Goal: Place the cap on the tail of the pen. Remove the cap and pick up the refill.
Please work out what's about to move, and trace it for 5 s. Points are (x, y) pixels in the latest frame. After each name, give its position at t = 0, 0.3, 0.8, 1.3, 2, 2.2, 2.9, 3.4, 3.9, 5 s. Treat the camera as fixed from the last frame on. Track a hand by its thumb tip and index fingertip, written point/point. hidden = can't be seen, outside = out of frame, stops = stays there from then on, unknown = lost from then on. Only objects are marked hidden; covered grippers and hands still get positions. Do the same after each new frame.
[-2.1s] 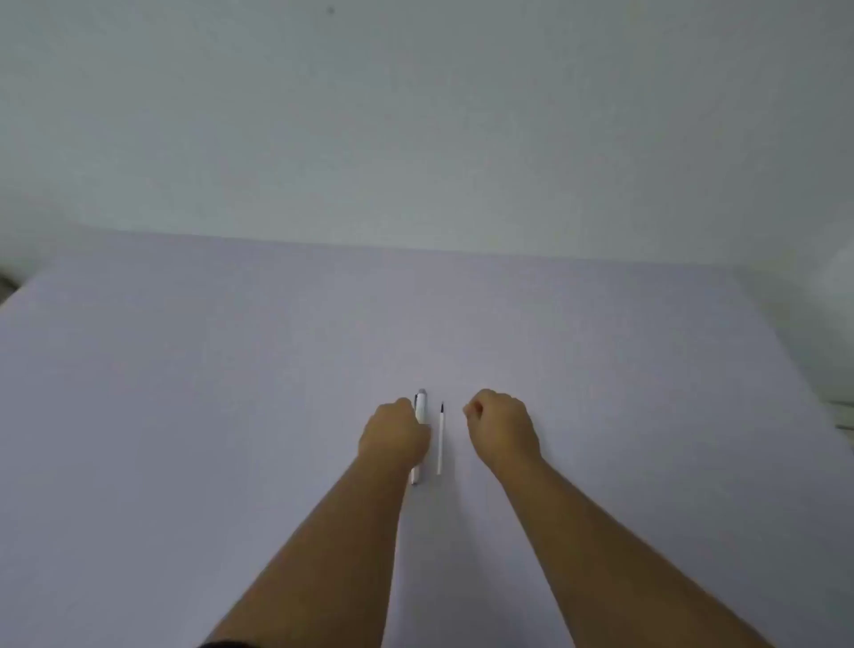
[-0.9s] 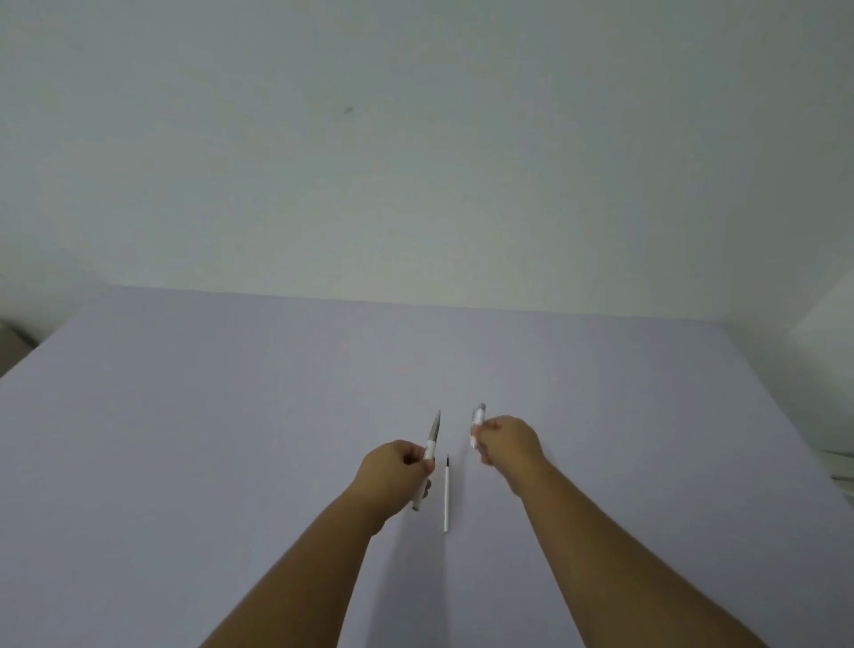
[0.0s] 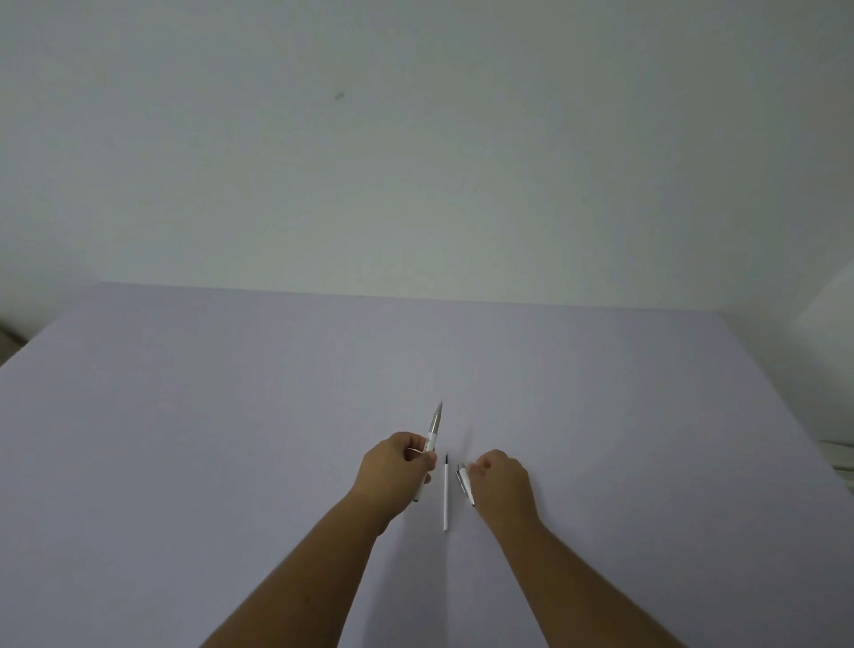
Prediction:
white pen barrel: (423, 470) (432, 457) (412, 477) (424, 465) (459, 457) (451, 450) (434, 436) (435, 432) (434, 442) (422, 488)
silver pen tip section: (436, 417) (452, 423) (442, 429) (450, 426) (482, 420) (472, 414) (457, 403) (457, 399) (466, 385) (481, 475)
left hand: (428, 453)/(431, 453) (438, 450)/(436, 454) (424, 456)/(436, 467) (426, 450)/(434, 456) (460, 449)/(467, 453) (452, 442)/(456, 446) (435, 428)/(440, 434) (434, 425)/(441, 433) (441, 427)/(454, 409) (424, 473)/(440, 458)
right hand: (473, 458)/(476, 470) (445, 410)/(446, 431) (442, 417)/(428, 423) (437, 414)/(442, 430) (465, 409)/(468, 420) (460, 400)/(459, 408) (446, 389)/(449, 402) (453, 394)/(446, 391) (467, 380)/(458, 363) (495, 473)/(484, 466)

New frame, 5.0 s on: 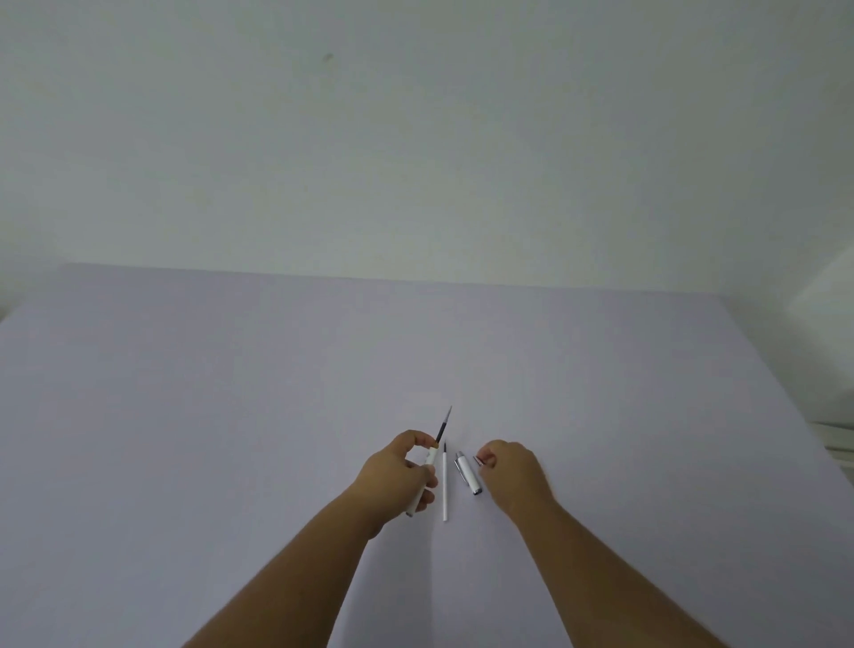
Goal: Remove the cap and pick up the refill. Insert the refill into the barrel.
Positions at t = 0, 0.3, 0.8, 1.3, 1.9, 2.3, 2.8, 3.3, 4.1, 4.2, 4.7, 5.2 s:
white pen barrel: (422, 481) (425, 476) (427, 476) (424, 474) (408, 472) (396, 474) (416, 470) (415, 478) (418, 478) (419, 480) (427, 483) (432, 477)
silver pen tip section: (480, 464) (485, 470) (485, 470) (485, 470) (485, 470) (485, 470) (485, 470) (485, 470) (461, 398) (459, 401) (448, 434) (454, 443)
white pen refill: (444, 482) (444, 482) (444, 482) (444, 482) (444, 482) (429, 453) (435, 439) (429, 441) (433, 445) (435, 445) hidden hidden
clear refill with dark ink: (440, 433) (446, 429) (507, 432) (500, 464) (495, 462) (495, 462) (495, 462) (495, 462) (495, 462) (495, 462) hidden hidden
left hand: (424, 465)/(440, 450) (429, 460)/(446, 445) (431, 462)/(441, 446) (429, 465)/(435, 456) (416, 457)/(416, 451) (401, 476)/(403, 467) (422, 465)/(424, 457) (421, 468)/(427, 453) (426, 465)/(434, 444) (427, 464)/(436, 445) (436, 467)/(438, 455) (436, 472)/(436, 466)
right hand: (494, 462)/(483, 454) (479, 431)/(474, 429) (504, 421)/(504, 432) (492, 453)/(498, 458) (447, 464)/(447, 462) (434, 448)/(432, 441) (433, 434)/(429, 441) (483, 416)/(477, 421) (470, 389)/(464, 386) (466, 391)/(463, 387) (452, 424)/(444, 415) (436, 425)/(464, 450)

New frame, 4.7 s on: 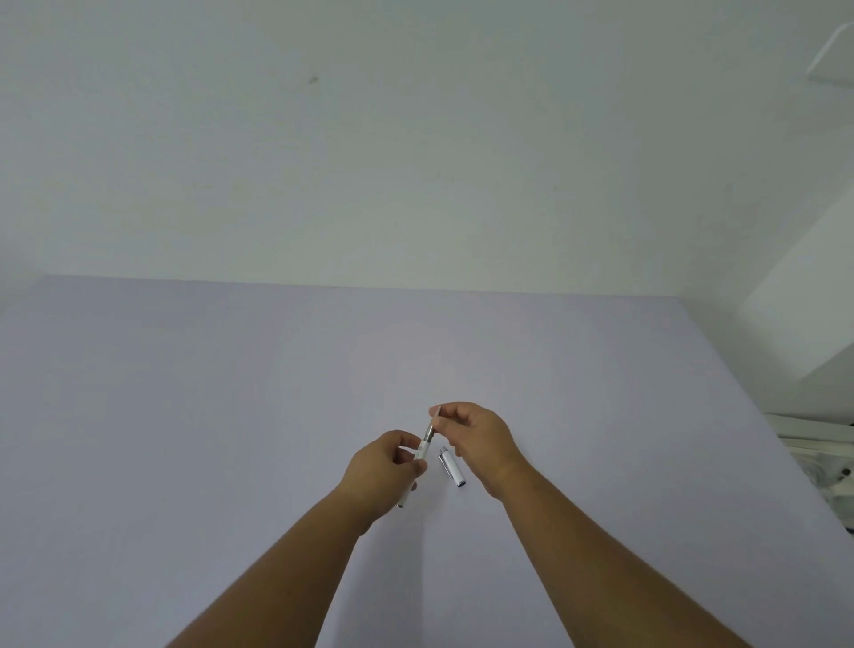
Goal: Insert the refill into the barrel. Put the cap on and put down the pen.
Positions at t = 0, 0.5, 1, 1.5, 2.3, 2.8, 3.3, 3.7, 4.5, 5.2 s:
white pen barrel: (414, 473) (418, 467) (419, 462) (418, 459) (425, 457) (426, 454) (424, 458) (401, 481) (414, 486) (422, 480)
white pen cap with clip: (452, 468) (452, 468) (452, 468) (452, 468) (452, 468) (452, 468) (452, 468) (447, 457) (439, 403) (435, 423)
silver pen tip section: (432, 426) (439, 432) (440, 426) (437, 424) (444, 423) (448, 422) (444, 424) (408, 432) (428, 438) hidden
left hand: (422, 458)/(424, 447) (422, 462)/(422, 457) (424, 457)/(422, 452) (423, 457)/(421, 449) (430, 454)/(426, 448) (432, 454)/(429, 445) (429, 458)/(426, 450) (410, 470)/(411, 464) (424, 475)/(424, 467) (432, 467)/(430, 461)
right hand: (436, 417)/(428, 409) (421, 417)/(448, 439) (423, 416)/(439, 434) (429, 409)/(429, 420) (427, 410)/(443, 430) (428, 409)/(454, 430) (426, 418)/(437, 435) (449, 459)/(453, 463) (437, 407)/(432, 405) (430, 424)/(427, 425)

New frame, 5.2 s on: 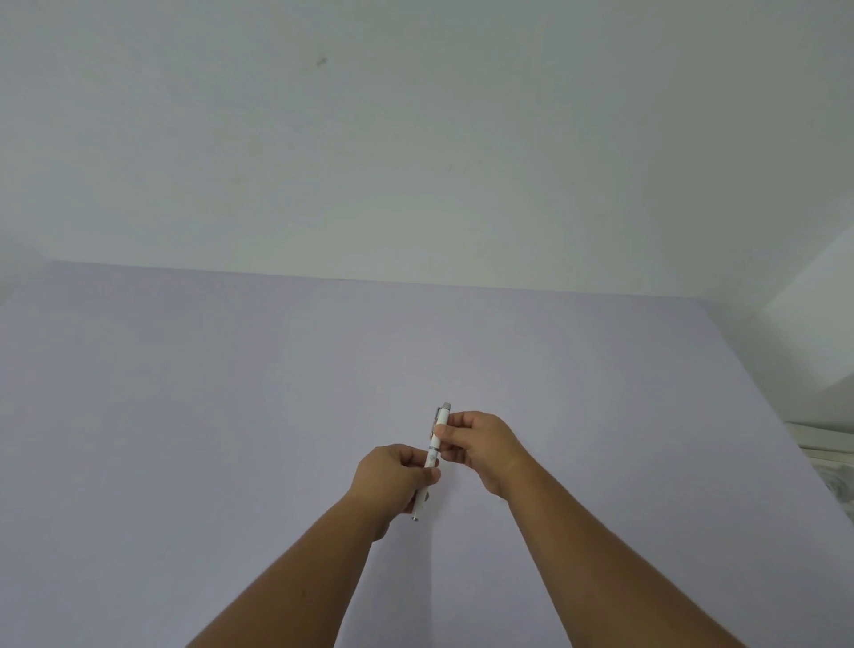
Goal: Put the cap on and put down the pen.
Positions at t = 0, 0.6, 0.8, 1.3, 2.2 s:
white pen cap with clip: (440, 426) (436, 428) (430, 436) (429, 443) (427, 444)
clear refill with dark ink: hidden (488, 468) (487, 461) (464, 469) (459, 471)
left hand: (435, 472)/(433, 465) (435, 471)/(435, 465) (431, 473)/(428, 466) (432, 476)/(422, 469) (436, 478)/(420, 477)
right hand: (435, 428)/(431, 429) (478, 422)/(471, 426) (497, 454)/(498, 459) (470, 470)/(467, 476) (457, 469)/(465, 472)

